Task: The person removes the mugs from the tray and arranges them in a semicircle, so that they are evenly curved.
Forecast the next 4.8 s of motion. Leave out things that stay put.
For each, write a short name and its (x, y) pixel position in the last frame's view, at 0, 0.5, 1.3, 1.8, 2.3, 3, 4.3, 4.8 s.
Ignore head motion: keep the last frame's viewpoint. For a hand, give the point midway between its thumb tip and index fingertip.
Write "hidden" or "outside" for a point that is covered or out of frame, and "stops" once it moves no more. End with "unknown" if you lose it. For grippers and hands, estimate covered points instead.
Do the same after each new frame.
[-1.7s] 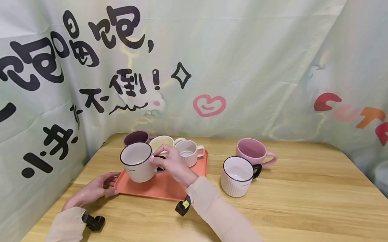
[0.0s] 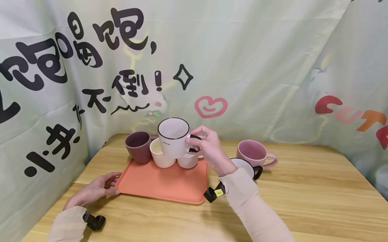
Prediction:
smooth white mug with black rim and angular handle: (174, 137) (185, 133) (201, 128) (213, 127) (225, 126) (242, 126) (273, 128) (280, 132)
right hand: (191, 139) (203, 135) (220, 130) (231, 129) (244, 129) (260, 129) (294, 133) (300, 137)

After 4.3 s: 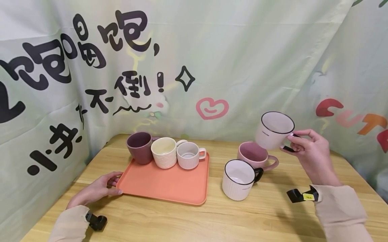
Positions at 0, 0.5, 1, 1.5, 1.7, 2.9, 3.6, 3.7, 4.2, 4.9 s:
smooth white mug with black rim and angular handle: (274, 130) (281, 134) (283, 140) (282, 146) (281, 150) (277, 154) (277, 153) stops
right hand: (295, 136) (301, 139) (303, 144) (300, 151) (298, 154) (292, 160) (291, 159) (291, 160) (292, 152) (267, 124)

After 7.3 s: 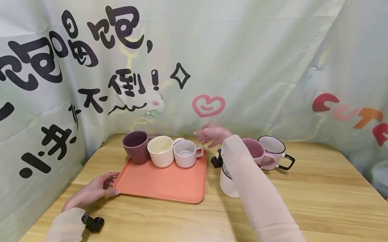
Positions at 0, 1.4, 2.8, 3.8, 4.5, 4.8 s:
small ribbed off-white mug: (185, 154) (185, 154) (199, 127) (221, 126) (235, 126) (243, 124)
right hand: (199, 134) (199, 152) (213, 127) (236, 128) (251, 126) (260, 125)

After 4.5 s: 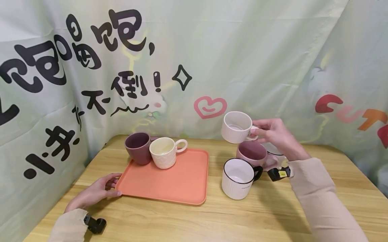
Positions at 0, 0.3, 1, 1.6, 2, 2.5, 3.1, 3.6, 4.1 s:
small ribbed off-white mug: (236, 127) (245, 125) (266, 124) (282, 129) (288, 131) (293, 135) (305, 137) (305, 147) (301, 159)
right hand: (253, 128) (262, 126) (283, 127) (298, 133) (303, 135) (309, 139) (321, 142) (319, 152) (316, 165)

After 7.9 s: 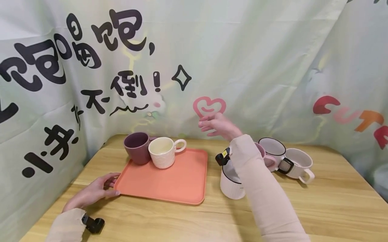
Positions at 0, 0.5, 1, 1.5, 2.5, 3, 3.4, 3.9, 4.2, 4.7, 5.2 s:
cream textured mug with round handle: (162, 153) (162, 153) (162, 153) (162, 153) (162, 152) (162, 153) (164, 150) (168, 141) (172, 136) (186, 130) (195, 130)
right hand: (202, 123) (191, 125) (183, 131) (179, 136) (179, 150) (177, 152) (178, 151) (183, 143) (188, 139) (202, 134) (213, 136)

